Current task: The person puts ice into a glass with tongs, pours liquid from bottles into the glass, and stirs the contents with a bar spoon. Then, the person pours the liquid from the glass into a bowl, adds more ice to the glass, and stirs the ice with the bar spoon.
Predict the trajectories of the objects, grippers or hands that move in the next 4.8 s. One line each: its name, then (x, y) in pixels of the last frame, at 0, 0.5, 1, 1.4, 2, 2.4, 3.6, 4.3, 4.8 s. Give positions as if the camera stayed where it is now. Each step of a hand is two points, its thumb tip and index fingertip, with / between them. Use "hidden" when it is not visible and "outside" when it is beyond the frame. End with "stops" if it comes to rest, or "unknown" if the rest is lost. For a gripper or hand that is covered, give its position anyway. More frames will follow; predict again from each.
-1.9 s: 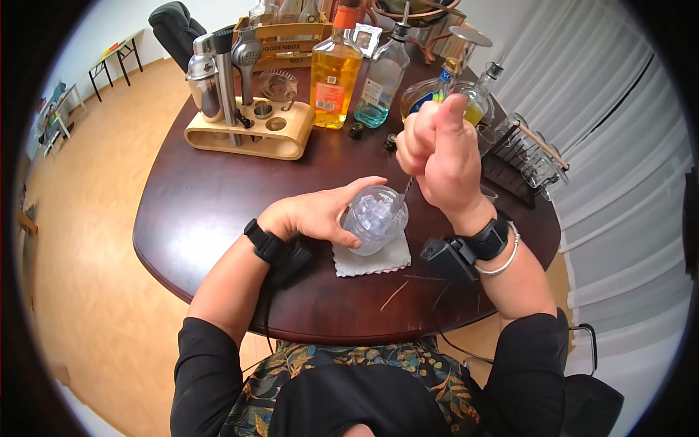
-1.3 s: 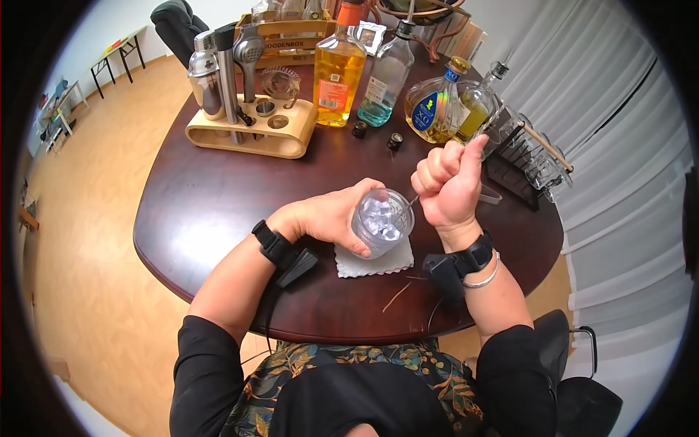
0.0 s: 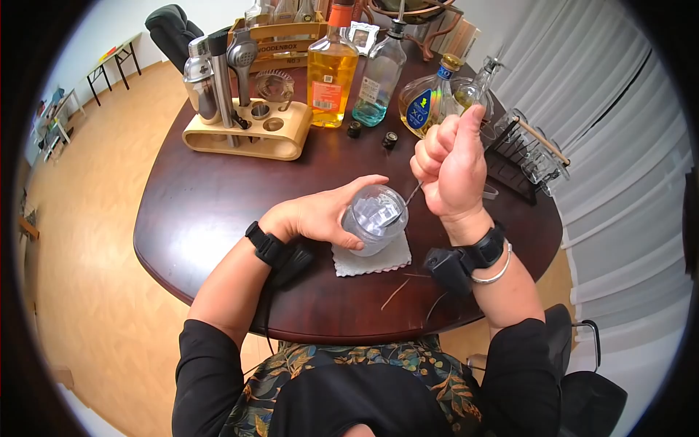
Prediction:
clear glass with ice: (376, 219) (373, 224) (380, 224) (380, 224) (376, 216) (375, 219) (376, 193) (360, 178) (354, 176)
long twisted metal bar spoon: (439, 155) (404, 173) (436, 156) (390, 171) (427, 152) (415, 144) (457, 155) (417, 158) (419, 159)
left hand: (365, 256)/(387, 184) (363, 261)/(387, 196) (367, 265)/(386, 193) (370, 257)/(383, 188) (360, 251)/(380, 178) (360, 249)/(387, 183) (368, 225)/(368, 162) (357, 211)/(353, 145) (351, 212)/(348, 145)
right hand: (486, 104)/(457, 150) (420, 151)/(404, 194) (477, 111)/(450, 162) (392, 121)/(389, 169) (470, 104)/(445, 149) (431, 91)/(425, 148) (490, 133)/(451, 165) (399, 160)/(390, 169) (398, 164)/(394, 160)

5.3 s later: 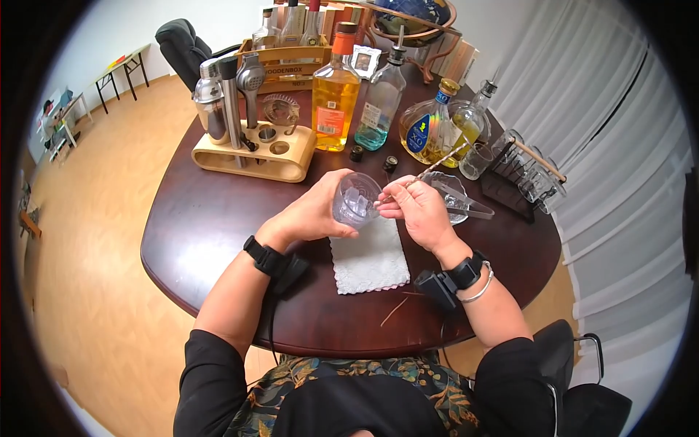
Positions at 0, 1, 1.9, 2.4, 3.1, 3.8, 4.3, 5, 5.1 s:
clear glass with ice: (356, 202) (352, 201) (349, 201) (349, 202) (349, 206) (351, 210) (356, 217) stops
long twisted metal bar spoon: (412, 182) (395, 176) (400, 199) (398, 168) (413, 183) (399, 174) (402, 162) (408, 177) (412, 177)
left hand: (353, 238)/(350, 169) (349, 233)/(351, 172) (348, 234)/(350, 173) (346, 233)/(349, 172) (347, 238)/(350, 179) (347, 237)/(354, 182) (350, 251)/(366, 188) (353, 239)/(363, 177) (353, 241)/(359, 173)
right hand: (392, 185)/(385, 193) (380, 189)/(373, 187) (385, 203)/(372, 194) (383, 176)/(375, 184) (393, 194)/(380, 187) (380, 186)/(374, 188) (388, 170)/(381, 174) (391, 182)/(386, 190) (397, 182)/(392, 187)

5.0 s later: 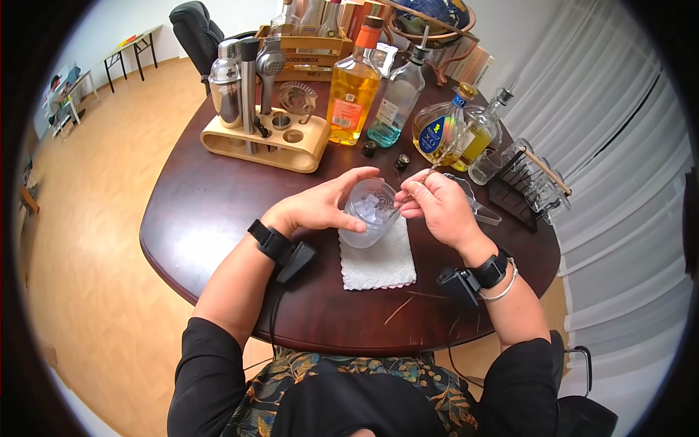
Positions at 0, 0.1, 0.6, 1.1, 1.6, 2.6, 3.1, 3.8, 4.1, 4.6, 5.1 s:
long twisted metal bar spoon: (426, 177) (430, 178) (454, 185) (419, 177) (444, 160) (442, 169) (414, 229) (430, 170) (436, 207) (412, 174) (434, 161)
right hand: (409, 181)/(403, 188) (416, 181)/(409, 186) (426, 199)/(418, 187) (405, 186)/(398, 191) (430, 164)/(420, 169) (434, 169)/(425, 175) (409, 225)/(393, 218) (412, 182)/(407, 181) (416, 207)/(402, 201) (403, 179)/(397, 185) (425, 163)/(417, 169)

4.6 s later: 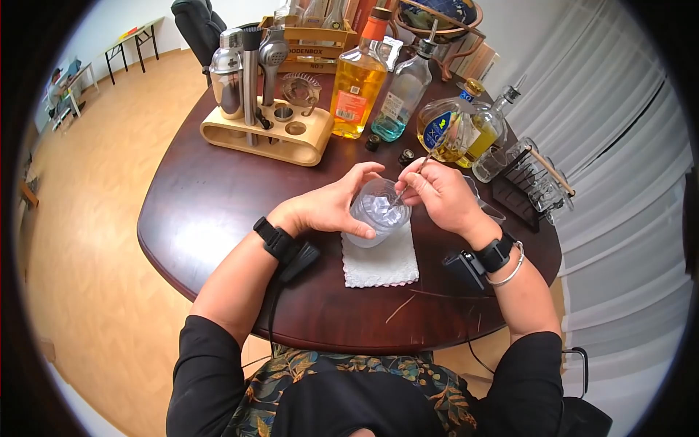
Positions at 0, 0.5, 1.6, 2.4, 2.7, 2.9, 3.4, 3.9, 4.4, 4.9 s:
long twisted metal bar spoon: (418, 170) (442, 158) (460, 174) (437, 172) (453, 167) (467, 186) (428, 191) (462, 180) (424, 178) (464, 178)
left hand: (372, 238)/(383, 169) (369, 237)/(385, 172) (371, 241)/(381, 174) (375, 241)/(385, 176) (371, 238)/(384, 173) (373, 241)/(384, 175) (375, 241)/(391, 179) (376, 249)/(387, 182) (378, 252)/(391, 186) (379, 248)/(394, 185)
right hand: (409, 175)/(403, 181) (433, 160)/(425, 166) (441, 182)/(431, 182) (422, 178)/(413, 183) (445, 166)/(433, 172) (442, 190)/(435, 186) (412, 200)/(402, 199) (447, 182)/(435, 185) (409, 198)/(406, 196) (446, 186)/(435, 187)

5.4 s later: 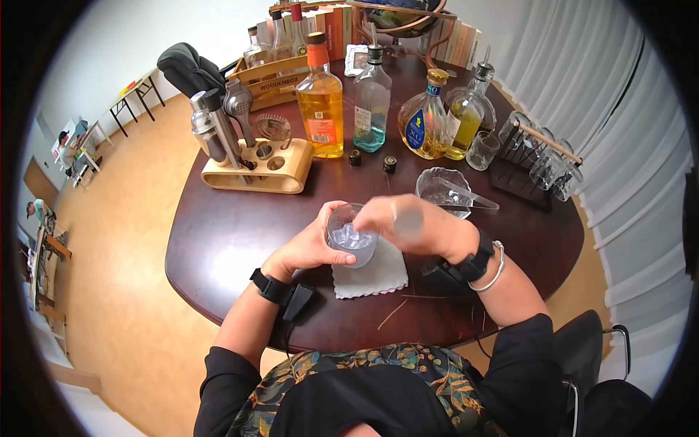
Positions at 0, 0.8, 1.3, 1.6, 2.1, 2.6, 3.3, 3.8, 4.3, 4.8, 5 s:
long twisted metal bar spoon: (380, 226) (397, 206) (383, 191) (408, 189) (384, 256) (377, 186) (376, 225) (379, 186) (368, 252) (401, 192) (406, 195)
left hand: (355, 263)/(351, 204) (348, 267)/(345, 197) (351, 265)/(347, 203) (347, 267)/(345, 198) (347, 266)/(348, 202) (349, 265)/(347, 199) (345, 267)/(346, 200) (347, 270)/(350, 209) (349, 273)/(349, 208) (345, 268)/(349, 206) (341, 274)/(347, 203)
right hand: (376, 229)/(363, 221) (378, 226)/(370, 218) (369, 209)/(368, 212) (389, 199)/(384, 203) (375, 244)/(358, 240) (366, 203)/(363, 203) (370, 237)/(358, 232) (361, 202)/(359, 205) (372, 252)/(358, 246) (385, 196)/(381, 204) (389, 205)/(382, 203)

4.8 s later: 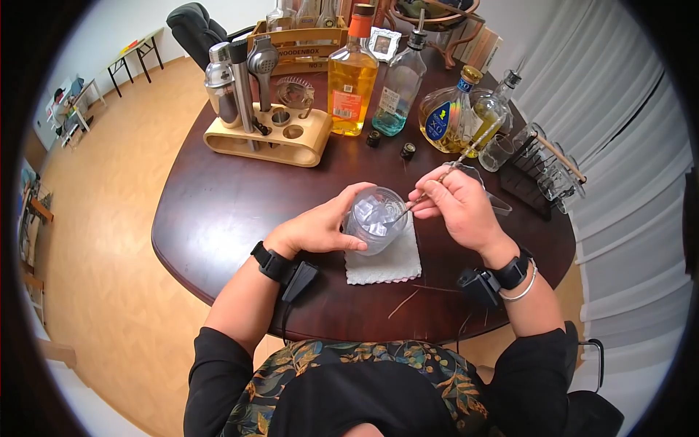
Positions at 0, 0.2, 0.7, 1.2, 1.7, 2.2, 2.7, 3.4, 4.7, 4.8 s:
long twisted metal bar spoon: (442, 179) (456, 183) (418, 187) (468, 192) (425, 236) (464, 183) (406, 188) (442, 235) (420, 177) (422, 176)
left hand: (365, 251)/(375, 186) (367, 258)/(374, 183) (384, 255)/(376, 186) (378, 248)/(381, 178) (380, 245)/(380, 183) (374, 244)/(380, 181) (378, 247)/(383, 180) (378, 248)/(376, 183) (376, 251)/(382, 184) (373, 251)/(381, 185)
right hand: (427, 181)/(418, 189) (438, 190)/(428, 188) (406, 208)/(400, 203) (444, 204)/(434, 204) (415, 232)/(404, 226) (433, 199)/(426, 196) (402, 215)/(396, 211) (428, 227)/(412, 218) (408, 199)/(404, 193) (406, 199)/(405, 197)

